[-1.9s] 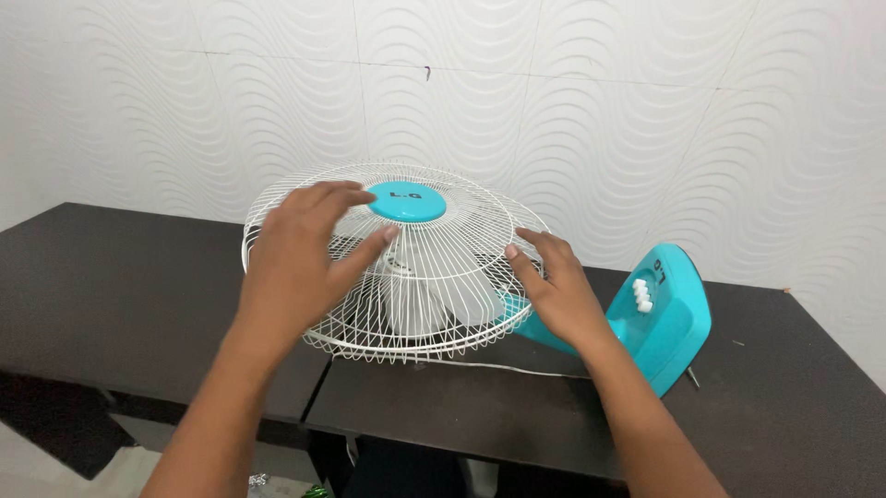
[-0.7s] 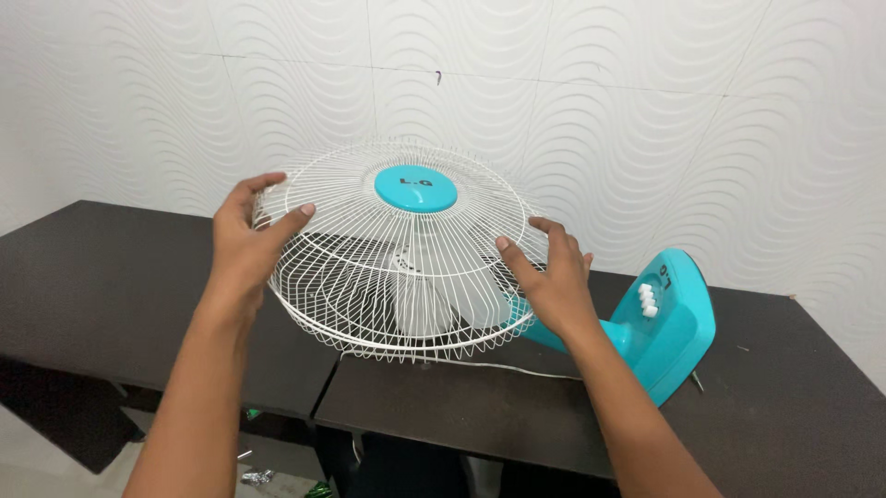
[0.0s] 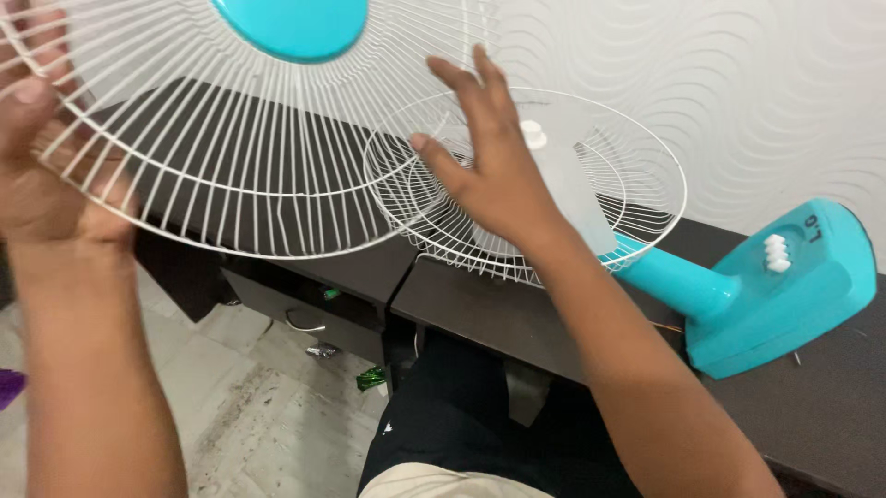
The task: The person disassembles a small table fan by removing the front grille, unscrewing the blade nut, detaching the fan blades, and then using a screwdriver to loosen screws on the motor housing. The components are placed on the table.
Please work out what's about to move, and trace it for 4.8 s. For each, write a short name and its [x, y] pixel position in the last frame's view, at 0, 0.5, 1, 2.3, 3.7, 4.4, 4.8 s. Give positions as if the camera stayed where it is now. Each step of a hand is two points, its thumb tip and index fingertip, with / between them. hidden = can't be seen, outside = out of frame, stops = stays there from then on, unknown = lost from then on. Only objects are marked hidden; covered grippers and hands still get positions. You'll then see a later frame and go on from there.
white wire front grille with teal cap: [270, 62] [153, 88] [260, 171] [284, 173] stops
teal table fan body: [602, 245] [589, 235] [578, 231] [592, 238] [618, 254] [627, 257] [627, 257]
white plastic blade nut: [532, 134] [532, 134] [532, 134] [532, 134] [532, 134] [591, 158] [587, 146]
translucent plastic fan blades: [547, 166] [547, 166] [547, 166] [547, 166] [547, 166] [591, 194] [585, 177]
white power cord: [478, 270] [478, 270] [478, 270] [498, 321] [569, 394] stops
left hand: [51, 91]/[62, 40] [162, 171]/[110, 80] [266, 236]/[290, 207] [430, 325]/[401, 316] [544, 302]/[534, 308] [588, 205]/[581, 150] [578, 197]/[582, 140]
right hand: [406, 149]/[430, 65] [409, 211]/[389, 173] [407, 216]/[430, 212] [529, 236]/[504, 207] [658, 287]/[679, 259] [586, 172]/[598, 156] [575, 157]/[597, 146]

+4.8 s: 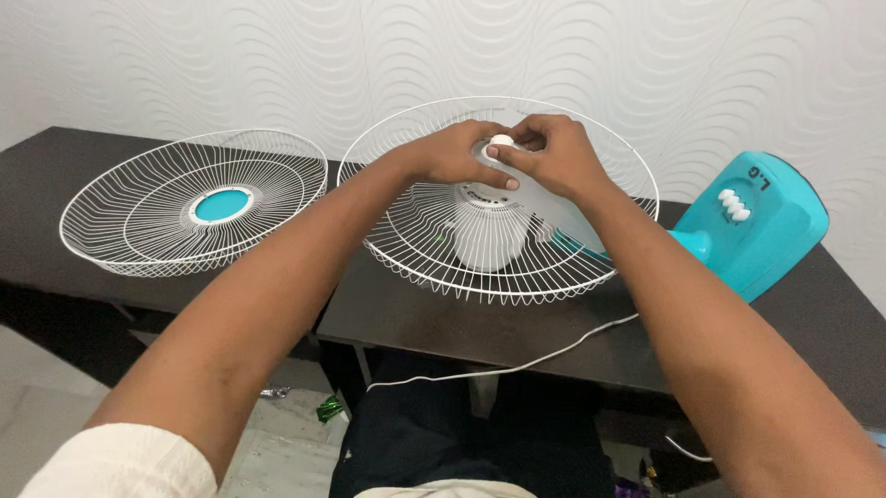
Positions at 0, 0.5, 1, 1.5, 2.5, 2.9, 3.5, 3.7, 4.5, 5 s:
right hand: [497, 156]/[515, 145] [492, 154]/[509, 145] [493, 160]/[508, 154] [493, 159]/[507, 151] [488, 160]/[501, 153] [482, 153]/[511, 158] [486, 160]/[507, 157] [488, 159]/[504, 155] [494, 164]/[507, 149] [490, 162]/[495, 141]

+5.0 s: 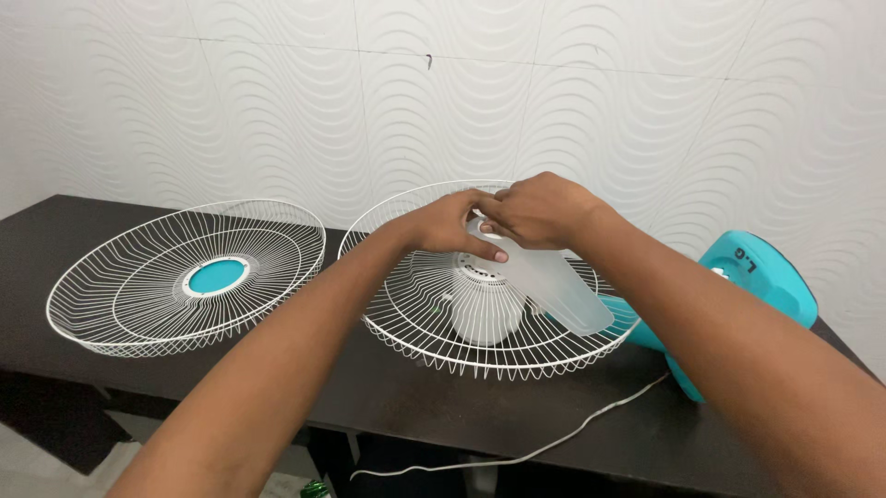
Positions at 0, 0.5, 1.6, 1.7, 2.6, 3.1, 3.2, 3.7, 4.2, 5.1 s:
left hand: [497, 264]/[494, 199] [501, 265]/[484, 164] [495, 237]/[490, 213] [494, 236]/[486, 225] [491, 224]/[488, 220] [488, 221]/[483, 218] [489, 222]/[486, 219] [488, 227]/[487, 229] [494, 230]/[486, 230] [492, 209]/[501, 202]
right hand: [487, 229]/[492, 208] [482, 218]/[506, 225] [492, 222]/[502, 223] [504, 229]/[502, 225] [502, 231]/[507, 219] [507, 230]/[505, 218] [504, 232]/[506, 220] [496, 250]/[510, 228] [495, 246]/[505, 233] [495, 234]/[509, 226]

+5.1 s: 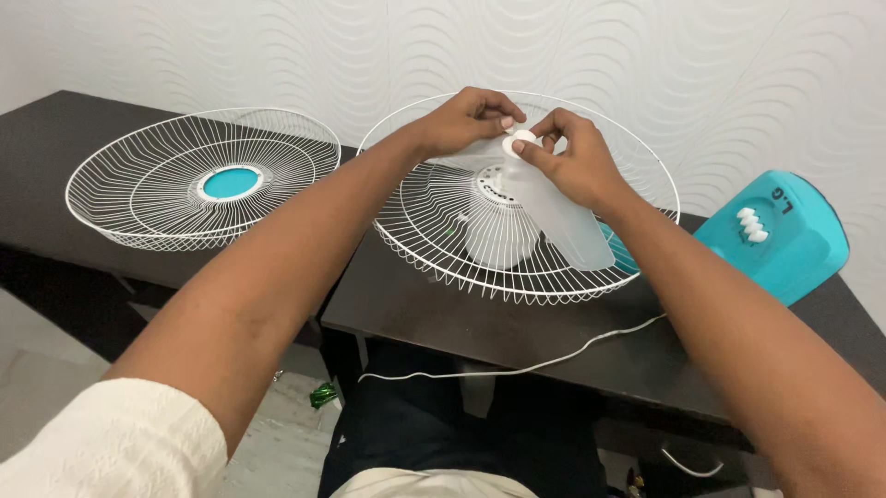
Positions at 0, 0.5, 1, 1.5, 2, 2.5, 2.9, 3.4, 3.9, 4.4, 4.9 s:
left hand: [514, 126]/[525, 120] [504, 128]/[515, 113] [507, 147]/[514, 115] [507, 147]/[514, 117] [507, 149]/[511, 117] [505, 144]/[511, 116] [505, 144]/[511, 116] [504, 145]/[512, 119] [519, 143]/[518, 124] [511, 153]/[500, 138] [513, 180]/[517, 139]
right hand: [516, 151]/[531, 146] [505, 155]/[535, 126] [505, 163]/[531, 150] [504, 165]/[528, 152] [504, 165]/[524, 148] [504, 165]/[528, 145] [505, 165]/[529, 145] [507, 166]/[534, 146] [509, 164]/[542, 139] [520, 191]/[535, 148] [518, 191]/[534, 149]

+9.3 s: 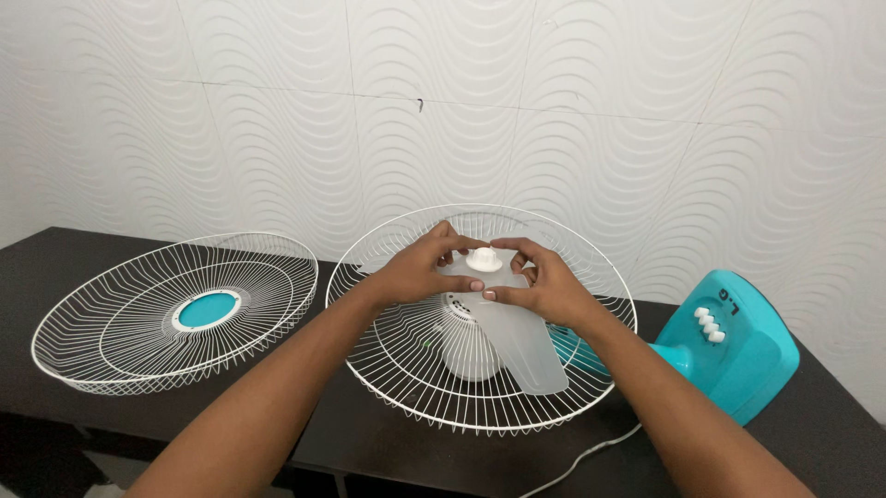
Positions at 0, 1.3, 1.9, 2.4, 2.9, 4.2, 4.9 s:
white plastic blade nut: [485, 259] [482, 259] [483, 261] [479, 253] [508, 248] [529, 273] [552, 257]
left hand: [485, 295]/[486, 249] [478, 292]/[472, 252] [480, 294]/[474, 219] [480, 292]/[472, 216] [451, 298]/[474, 251] [446, 280]/[457, 252] [459, 306]/[485, 238]
right hand: [488, 302]/[496, 253] [489, 302]/[496, 252] [495, 296]/[472, 249] [477, 259]/[473, 243] [506, 249]/[503, 235] [526, 267]/[528, 259] [549, 258]/[556, 277]

